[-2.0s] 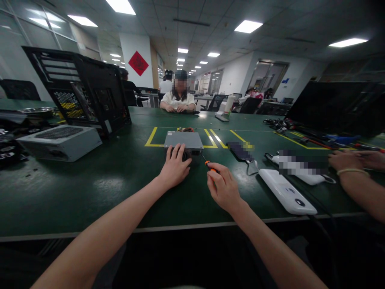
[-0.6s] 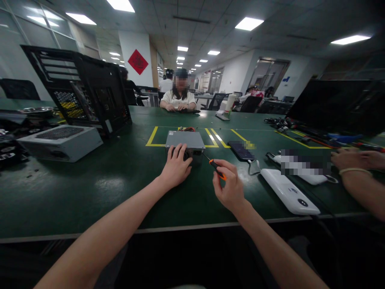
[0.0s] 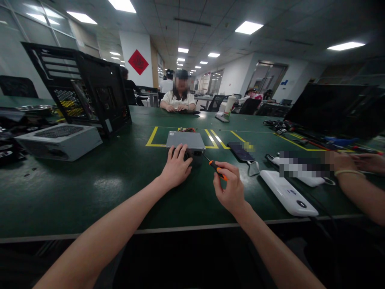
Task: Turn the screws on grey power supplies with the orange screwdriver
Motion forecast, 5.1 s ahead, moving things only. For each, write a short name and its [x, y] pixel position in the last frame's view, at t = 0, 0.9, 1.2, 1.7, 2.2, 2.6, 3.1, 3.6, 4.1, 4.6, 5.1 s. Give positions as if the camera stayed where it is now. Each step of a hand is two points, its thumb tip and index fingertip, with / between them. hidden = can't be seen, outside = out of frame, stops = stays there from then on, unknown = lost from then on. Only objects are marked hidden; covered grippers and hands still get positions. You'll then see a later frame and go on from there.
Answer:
left hand: [191, 167]/[192, 160] [192, 166]/[196, 159] [193, 166]/[197, 161] [196, 165]/[201, 157] stops
right hand: [216, 176]/[215, 170] [213, 177]/[212, 170] [209, 182]/[208, 182] [213, 178]/[214, 177] [214, 176]/[215, 173] [214, 173]/[219, 168] [214, 173]/[215, 168] [214, 175]/[213, 170] stops

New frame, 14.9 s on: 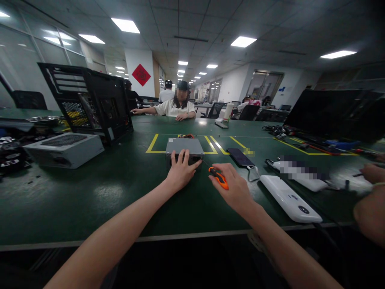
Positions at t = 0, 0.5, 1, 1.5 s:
orange and black screwdriver: [215, 174] [216, 172] [214, 169] [230, 157]
right hand: [211, 176]/[213, 170] [215, 178]/[213, 174] [223, 177]/[214, 178] [229, 160]/[225, 152]

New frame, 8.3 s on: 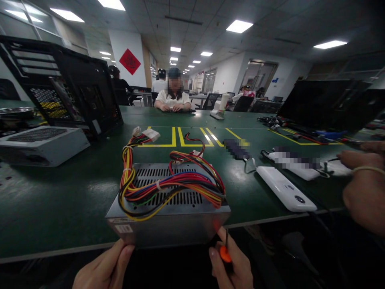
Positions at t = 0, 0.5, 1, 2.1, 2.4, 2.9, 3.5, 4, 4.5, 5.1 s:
orange and black screwdriver: [226, 252] [225, 207] [214, 190] [203, 150] [206, 153] [211, 154] [210, 155] [212, 153] [215, 154] [217, 153]
grey power supply with coloured cables: [170, 204] [184, 180] [181, 167] [180, 142] stops
right hand: [214, 248]/[212, 220] [212, 204]/[213, 186] [205, 189]/[209, 171] [196, 151]/[196, 146] [198, 150]/[199, 146] [203, 149]/[203, 146] [205, 149]/[204, 147] [206, 147]/[207, 145] [209, 146]/[210, 145] [211, 145]/[212, 145]

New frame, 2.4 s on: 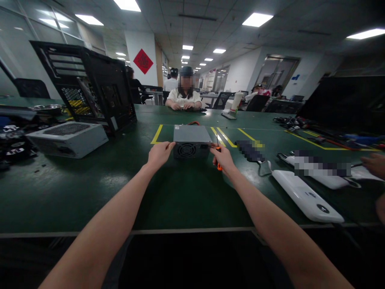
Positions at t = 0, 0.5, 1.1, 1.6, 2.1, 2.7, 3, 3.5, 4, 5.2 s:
orange and black screwdriver: [218, 153] [223, 154] [223, 155] [224, 153] [228, 154] [229, 153] [229, 154] [199, 176] stops
left hand: [174, 143]/[171, 151] [172, 143]/[170, 154] [169, 140]/[171, 149] [198, 154]/[201, 159] [183, 145]/[189, 147] [181, 171]/[184, 169] [183, 168]/[184, 168] [180, 145]/[181, 147] [182, 146]/[182, 149] [183, 148]/[187, 152]
right hand: [210, 149]/[210, 145] [215, 148]/[215, 145] [217, 148]/[216, 146] [218, 147]/[219, 144] [222, 145]/[223, 144] [223, 145]/[225, 145] [224, 144]/[225, 144] [191, 164]/[190, 173] [189, 165]/[189, 175] [192, 166]/[191, 172]

